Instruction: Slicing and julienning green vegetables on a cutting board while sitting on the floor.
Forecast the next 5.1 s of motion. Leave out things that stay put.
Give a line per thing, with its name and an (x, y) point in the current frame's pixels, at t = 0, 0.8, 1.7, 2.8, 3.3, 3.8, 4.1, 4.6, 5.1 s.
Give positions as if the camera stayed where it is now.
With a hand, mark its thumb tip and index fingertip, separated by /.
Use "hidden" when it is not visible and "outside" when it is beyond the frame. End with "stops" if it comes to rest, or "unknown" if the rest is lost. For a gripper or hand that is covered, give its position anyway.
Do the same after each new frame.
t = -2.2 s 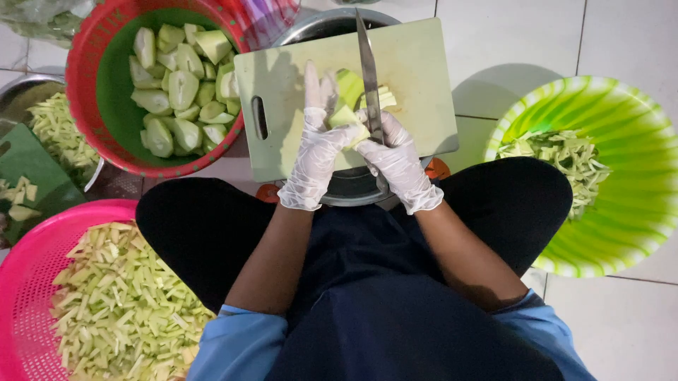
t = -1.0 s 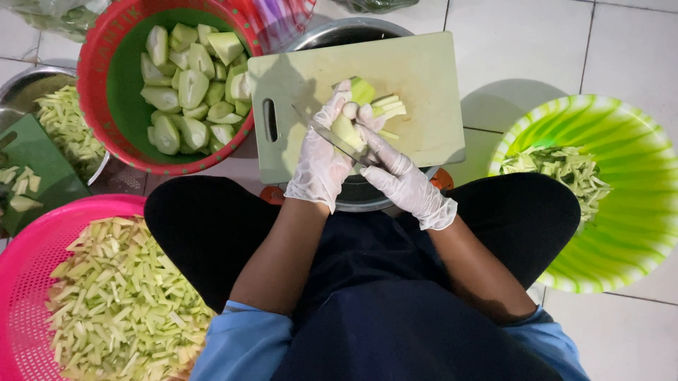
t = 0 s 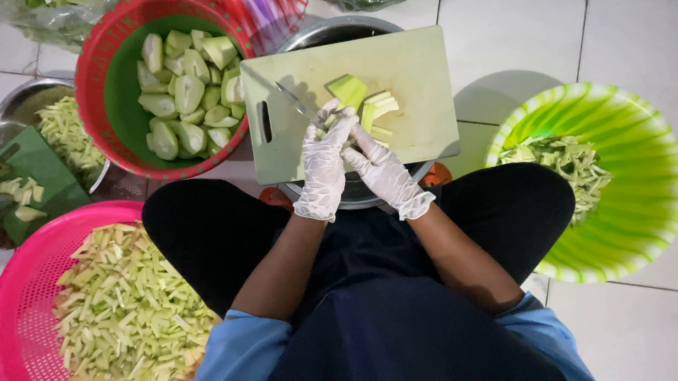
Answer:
kitchen knife: (312, 116) (331, 106) (419, 97) (343, 127) (341, 118) (372, 104) (370, 99) (333, 127) (333, 122)
small green vegetable wedge: (331, 124) (351, 117) (392, 76) (403, 68) stops
pale green vegetable piece: hidden hidden hidden (322, 117) (351, 129) (336, 107) (330, 105) (334, 115) (342, 130)
left hand: (357, 115)/(336, 101) (358, 112)/(342, 102) (380, 76)/(371, 70) (311, 88)/(310, 78) (333, 97)/(339, 80) (354, 112)/(325, 91) (328, 110)/(323, 98) (324, 105)/(330, 94) (349, 141)/(345, 120)
right hand: (345, 158)/(349, 124) (352, 139)/(359, 108) (424, 129)/(432, 90) (359, 150)/(353, 120) (356, 143)/(356, 109) (382, 115)/(388, 96) (380, 119)/(387, 98) (352, 151)/(348, 118) (345, 144)/(346, 116)

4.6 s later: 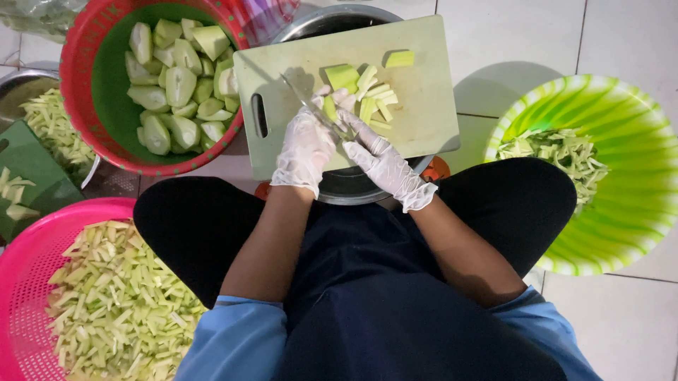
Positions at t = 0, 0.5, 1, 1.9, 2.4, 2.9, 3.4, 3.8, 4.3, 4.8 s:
kitchen knife: (328, 122) (328, 116) (389, 100) (363, 132) (358, 140) (362, 147) (360, 146) (359, 147) (365, 143) (394, 125)
large green vegetable chunk: (341, 77) (341, 77) (341, 77) (314, 100) (319, 128) (316, 135) (329, 128) stops
pale green vegetable piece: (329, 109) (337, 125) hidden hidden hidden hidden hidden hidden hidden hidden
left hand: (319, 99)/(325, 87) (344, 135)/(340, 114) (333, 102)/(310, 85) (314, 101)/(309, 77) (334, 150)/(321, 108) (330, 154)/(309, 118) (342, 148)/(321, 119) (344, 151)/(320, 126) (332, 147)/(308, 114) (355, 119)/(358, 97)
right hand: (348, 147)/(344, 112) (341, 139)/(342, 110) (386, 116)/(393, 97) (380, 152)/(379, 144) (367, 166)/(371, 143) (370, 182)/(371, 149) (381, 186)/(371, 148) (385, 189)/(370, 153) (380, 182)/(375, 151) (394, 150)/(401, 114)

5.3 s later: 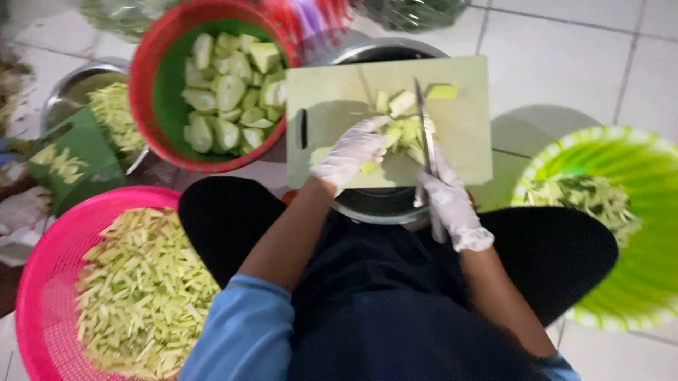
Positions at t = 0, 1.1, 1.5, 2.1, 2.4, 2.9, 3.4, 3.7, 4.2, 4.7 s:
kitchen knife: (428, 146) (387, 143) (394, 138) (387, 156) (376, 160) (377, 152) (374, 166) (371, 160) stops
large green vegetable chunk: (369, 164) (369, 164) (365, 142) (354, 142) (349, 138) (345, 141) (339, 149) (333, 145) (327, 143) (321, 143)
left hand: (387, 137)/(386, 120) (386, 152)/(393, 144) (381, 151)/(338, 125) (354, 166)/(338, 133) (356, 165)/(339, 138) (355, 163)/(337, 135) (353, 169)/(339, 140) (352, 166)/(339, 140) (355, 167)/(341, 141) (356, 167)/(342, 147)
right hand: (420, 172)/(426, 144) (394, 161)/(388, 138) (397, 140)/(394, 134) (395, 190)/(396, 161) (389, 196)/(383, 168) (387, 190)/(383, 163) (383, 197)/(379, 169) (386, 197)/(378, 168) stops

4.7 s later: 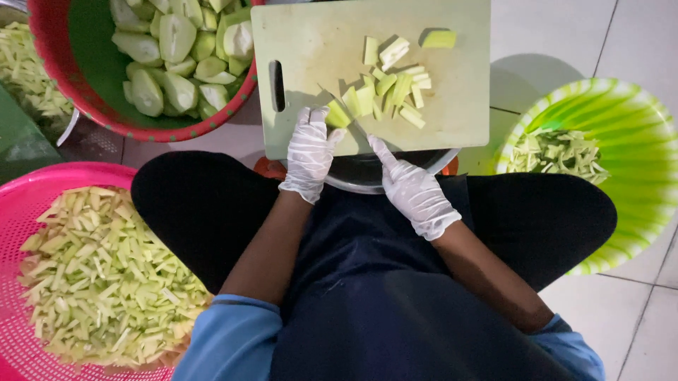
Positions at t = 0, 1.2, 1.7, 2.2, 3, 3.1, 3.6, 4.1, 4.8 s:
left hand: (344, 133)/(328, 110) (346, 133)/(335, 115) (346, 128)/(335, 115) (343, 126)/(332, 116) (336, 113)/(324, 101) (343, 113)/(333, 103) (330, 108)/(318, 103) (330, 113)/(317, 108) (334, 109)/(325, 108)

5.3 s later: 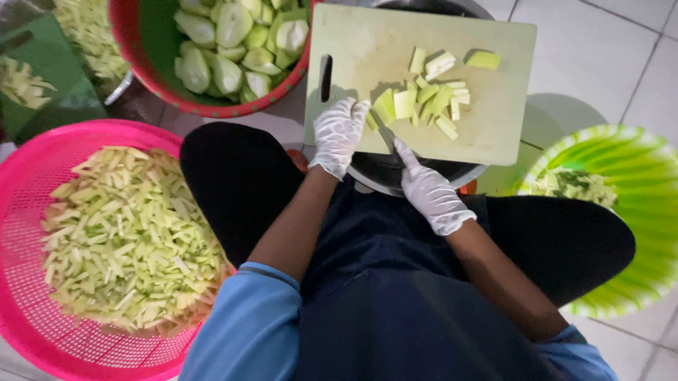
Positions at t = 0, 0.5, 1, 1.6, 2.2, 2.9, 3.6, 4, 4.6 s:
kitchen knife: (387, 134) (409, 142) (436, 134) (430, 139) (440, 113) (414, 136) (432, 138) (426, 117) (421, 118)
large green vegetable chunk: (370, 120) (383, 106) hidden hidden hidden hidden hidden hidden hidden
thin green vegetable slices: (394, 105) (394, 105) (398, 107) (406, 112) (425, 126) (395, 107) (381, 114) (408, 126) (419, 126)
left hand: (365, 103)/(355, 106) (359, 109)/(357, 97) (391, 119)/(382, 94) (397, 95)/(387, 83) (417, 122)/(426, 111) (369, 73)/(397, 95) (368, 68)/(372, 87) (393, 87)/(401, 90) (396, 78)/(409, 96)
right hand: (407, 173)/(399, 142) (413, 169)/(412, 132) (431, 153)/(435, 132) (427, 158)/(433, 141) (420, 137)/(427, 118) (418, 156)/(414, 122) (438, 174)/(442, 139) (412, 140)/(418, 134) (409, 142)/(421, 120)

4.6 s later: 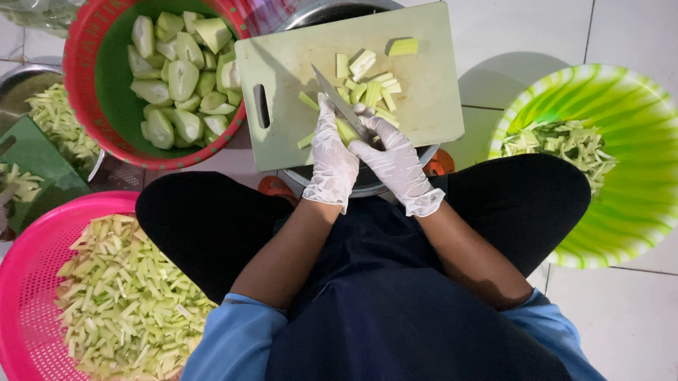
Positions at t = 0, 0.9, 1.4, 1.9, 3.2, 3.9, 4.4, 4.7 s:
kitchen knife: (354, 121) (350, 134) (334, 125) (351, 132) (359, 131) (408, 104) (390, 102) (390, 99)
thin green vegetable slices: (345, 130) (333, 122) (325, 109) (329, 119) (354, 110) (383, 110) (373, 115) (363, 114)
left hand: (319, 92)/(340, 103) (315, 87)/(334, 101) (300, 73)/(326, 86) (288, 81)/(316, 97) (334, 97)/(336, 84) (331, 110)/(321, 100) (367, 106)/(369, 86) (345, 101)/(360, 98)
right hand: (349, 146)/(355, 122) (350, 149)/(351, 116) (347, 151)/(350, 121) (366, 163)/(355, 125) (375, 149)/(370, 108) (389, 117)/(392, 109) (374, 123)/(376, 105) (386, 123)/(384, 95)

